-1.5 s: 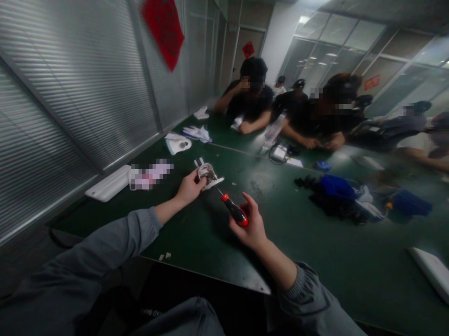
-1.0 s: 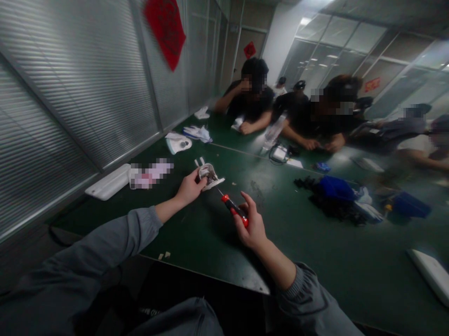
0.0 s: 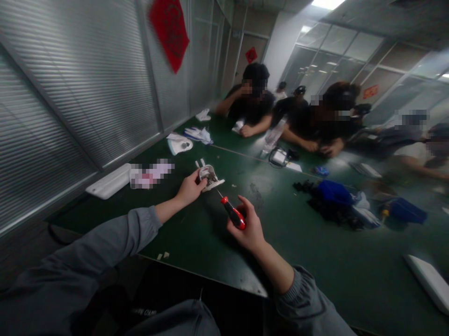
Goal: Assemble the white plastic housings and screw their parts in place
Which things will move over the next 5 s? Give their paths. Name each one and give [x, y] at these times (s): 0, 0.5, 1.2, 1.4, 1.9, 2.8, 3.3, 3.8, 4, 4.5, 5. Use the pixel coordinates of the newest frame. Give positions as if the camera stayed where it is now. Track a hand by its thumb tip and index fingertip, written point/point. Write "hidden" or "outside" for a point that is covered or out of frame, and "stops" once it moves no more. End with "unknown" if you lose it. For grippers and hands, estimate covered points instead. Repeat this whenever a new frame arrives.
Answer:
right hand: [231, 220]/[239, 197] [231, 219]/[237, 199] [231, 218]/[233, 203] [231, 218]/[233, 204] [230, 220]/[232, 205] [228, 221]/[229, 204] [231, 218]/[234, 199] [231, 217]/[235, 200] [232, 216]/[235, 200] [234, 216]/[239, 196] [233, 216]/[240, 196]

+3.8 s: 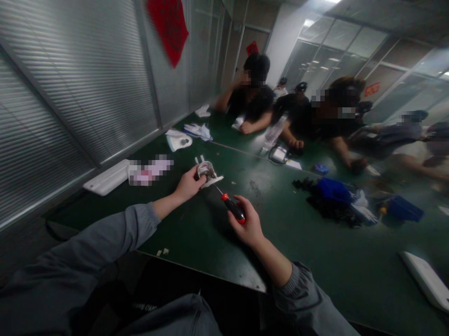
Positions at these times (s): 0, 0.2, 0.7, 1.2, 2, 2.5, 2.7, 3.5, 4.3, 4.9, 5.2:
right hand: [230, 214]/[234, 197] [231, 213]/[234, 197] [233, 213]/[238, 193] [232, 213]/[240, 193] [233, 211]/[240, 193] [231, 213]/[242, 191] [233, 211]/[240, 192] [232, 212]/[238, 196] [232, 215]/[235, 201] stops

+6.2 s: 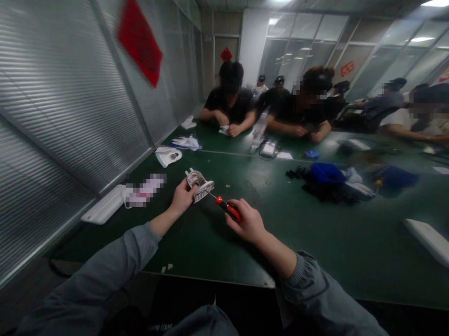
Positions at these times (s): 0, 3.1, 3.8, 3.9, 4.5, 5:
white plastic housing with grille: [199, 185] [271, 165] stops
red and black screwdriver: [227, 208] [247, 213] [260, 195] [263, 192] [271, 174] [271, 174]
left hand: [198, 185]/[197, 177] [282, 152]/[274, 153] [183, 181]/[189, 172] [180, 182]/[188, 169] [177, 160]/[180, 156] [176, 156]/[177, 154]
right hand: [228, 216]/[227, 203] [231, 226]/[230, 214] [262, 198]/[265, 198] [265, 195]/[268, 192] [259, 196]/[262, 189] [259, 195]/[261, 191]

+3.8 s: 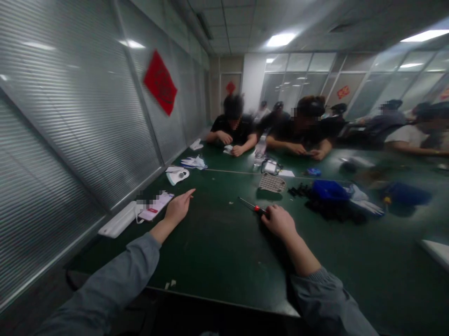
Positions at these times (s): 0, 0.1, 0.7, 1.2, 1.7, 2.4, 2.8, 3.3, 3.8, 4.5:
red and black screwdriver: [261, 211] [264, 209] [270, 191] stops
white oval cover plate with holes: [179, 175] [179, 175] [179, 175] [179, 175] [184, 176] [182, 178] [182, 178] [182, 178] [182, 178] [215, 198]
left hand: [189, 198]/[195, 189] [186, 199]/[194, 186] [185, 178]/[187, 175] [183, 175]/[185, 173] [184, 175]/[184, 172] [232, 227]/[232, 224] [230, 223]/[231, 216] [232, 229]/[236, 219] [201, 188]/[199, 181] [212, 207]/[216, 206]
right hand: [264, 215]/[267, 215] [266, 212]/[270, 209] [261, 212]/[263, 206] [261, 211]/[262, 207] [260, 212]/[262, 209] [254, 215]/[254, 210] [240, 227]/[238, 219] [235, 230]/[232, 227] [253, 214]/[253, 214] [253, 216]/[255, 214]

